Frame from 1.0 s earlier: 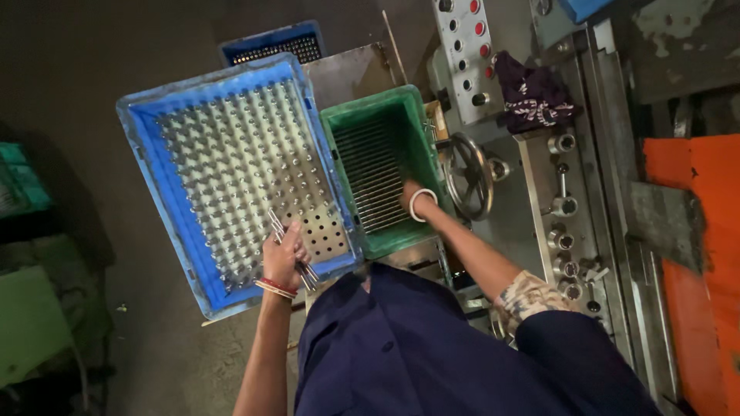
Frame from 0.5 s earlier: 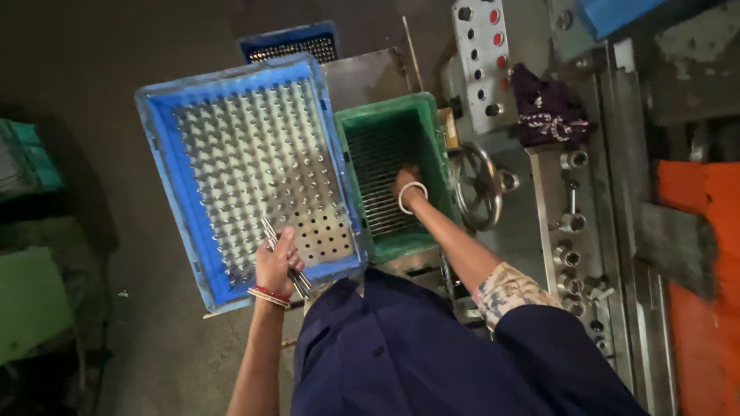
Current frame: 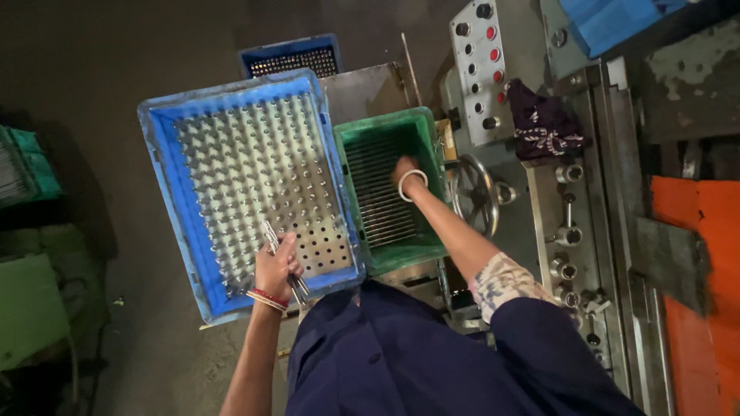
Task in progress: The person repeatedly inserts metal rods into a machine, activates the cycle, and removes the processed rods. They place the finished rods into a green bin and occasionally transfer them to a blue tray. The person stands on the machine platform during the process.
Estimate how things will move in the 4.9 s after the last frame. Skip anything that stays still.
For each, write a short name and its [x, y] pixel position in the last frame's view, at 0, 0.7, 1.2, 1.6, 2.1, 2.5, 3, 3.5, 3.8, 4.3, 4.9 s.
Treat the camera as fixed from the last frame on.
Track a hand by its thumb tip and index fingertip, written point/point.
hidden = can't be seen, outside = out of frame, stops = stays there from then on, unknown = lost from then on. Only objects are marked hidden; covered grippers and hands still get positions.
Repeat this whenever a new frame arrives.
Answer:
bunch of thin metal rods: [284, 262] [292, 262] [296, 256] [299, 245] [354, 211] [371, 216] [389, 221] [381, 208] [374, 212] hidden hidden
left hand: [291, 236]/[290, 239] [284, 234]/[293, 243] [282, 228]/[295, 234] [274, 222]/[290, 224] [371, 209]/[376, 210] [397, 242]/[398, 239] [365, 219]/[362, 209] [299, 223]/[292, 218] [300, 225]/[295, 223] [298, 223]/[294, 225] [297, 220]/[292, 223]
right hand: [388, 168]/[395, 167] [389, 164]/[394, 161] [393, 198]/[397, 199] [397, 214]/[393, 207] [380, 192]/[367, 188] [398, 232]/[399, 223] [398, 234]/[400, 220] [390, 213]/[380, 209] [380, 211]/[374, 209] [380, 200]/[376, 199] [391, 201]/[391, 192]

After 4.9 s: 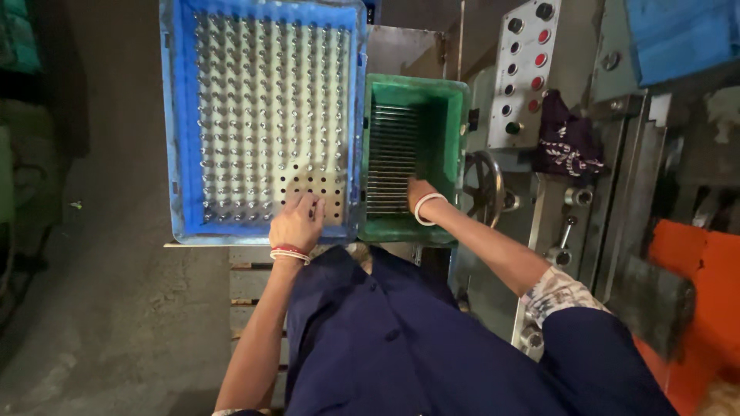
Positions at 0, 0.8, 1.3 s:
left hand: [322, 201]/[316, 203] [316, 200]/[312, 201] [346, 203]/[339, 203]
right hand: [410, 194]/[411, 185] [407, 188]/[417, 174] [473, 216]/[473, 198]

